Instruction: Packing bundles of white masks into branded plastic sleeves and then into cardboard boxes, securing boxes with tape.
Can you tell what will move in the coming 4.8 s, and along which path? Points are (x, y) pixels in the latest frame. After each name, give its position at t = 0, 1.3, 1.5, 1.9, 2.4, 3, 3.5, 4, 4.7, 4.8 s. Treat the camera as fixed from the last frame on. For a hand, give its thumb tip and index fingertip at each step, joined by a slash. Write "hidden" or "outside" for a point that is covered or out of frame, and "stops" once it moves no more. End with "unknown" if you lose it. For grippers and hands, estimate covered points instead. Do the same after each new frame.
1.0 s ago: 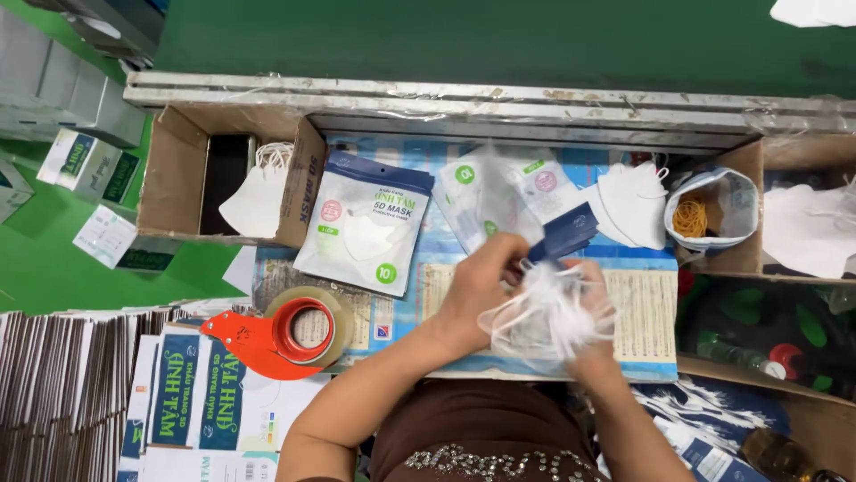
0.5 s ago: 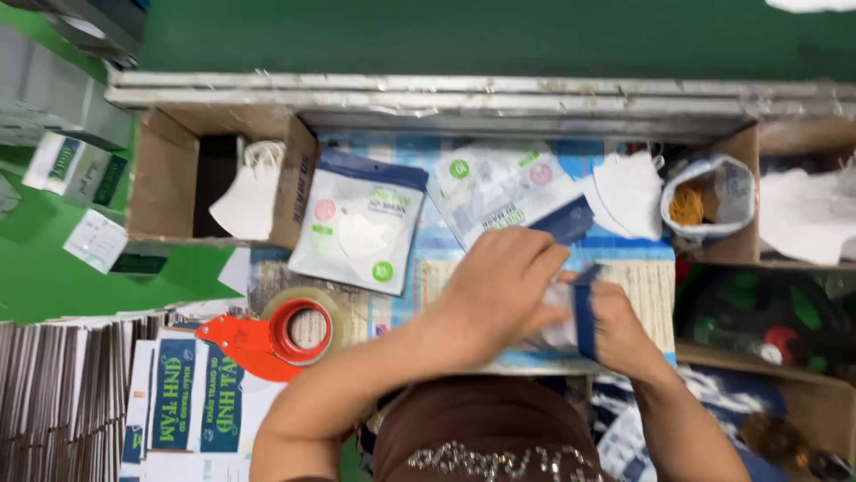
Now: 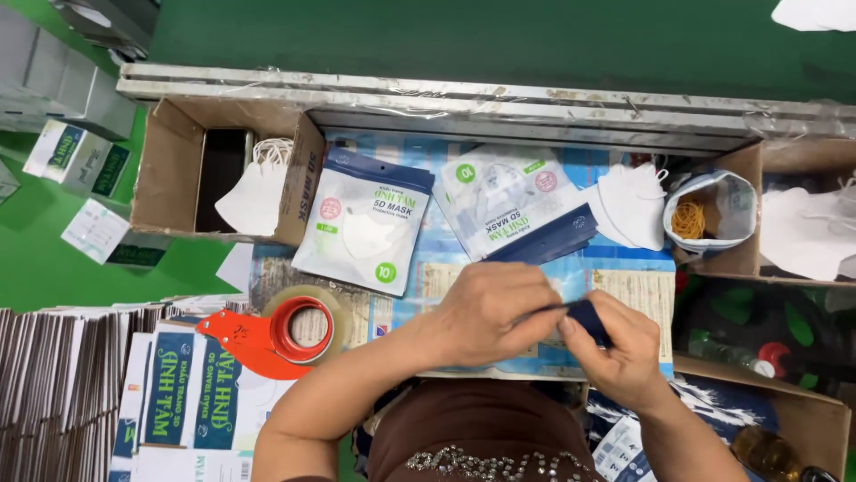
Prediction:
branded plastic mask sleeve: (559, 328) (344, 227) (306, 257) stops
white and blue printed cardboard box: (207, 412) (207, 412) (207, 412) (258, 422) (261, 448) outside outside outside outside outside
left hand: (553, 314)/(546, 303) (337, 232)/(327, 212) (263, 296)/(240, 288) (179, 453)/(144, 470) outside outside outside outside outside outside
right hand: (565, 322)/(571, 317) (449, 345)/(444, 325) (419, 351)/(413, 333) (343, 424)/(344, 399) (337, 422)/(348, 410) (203, 455)/(179, 410) (78, 481)/(17, 439) (108, 464)/(32, 479) outside outside

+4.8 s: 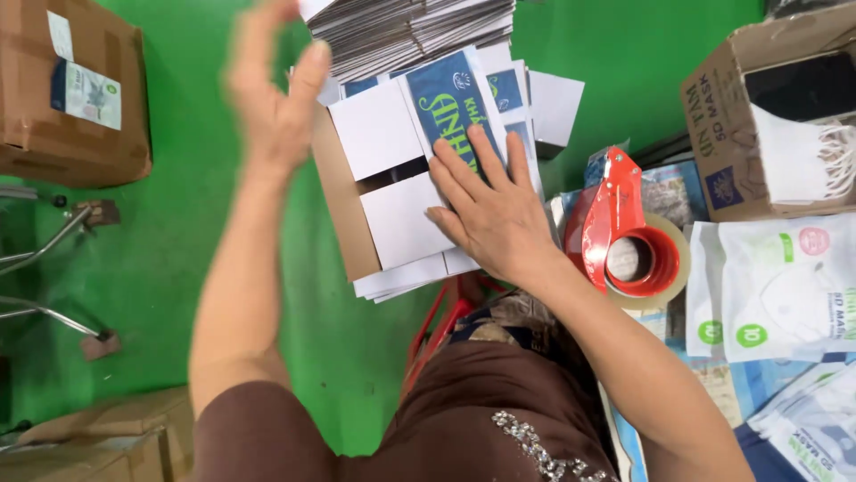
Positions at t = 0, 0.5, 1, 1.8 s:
white and blue printed cardboard box: (417, 167) (465, 173) (462, 186) (453, 192)
red tape dispenser with tape roll: (623, 238) (633, 228) (494, 154) (483, 169)
left hand: (320, 48)/(297, 5) (452, 102)/(407, 112) (441, 116)/(436, 112) (397, 83)/(401, 94)
right hand: (432, 213)/(437, 165) (584, 262)/(629, 237) (556, 196)/(559, 155) (525, 207)/(531, 160)

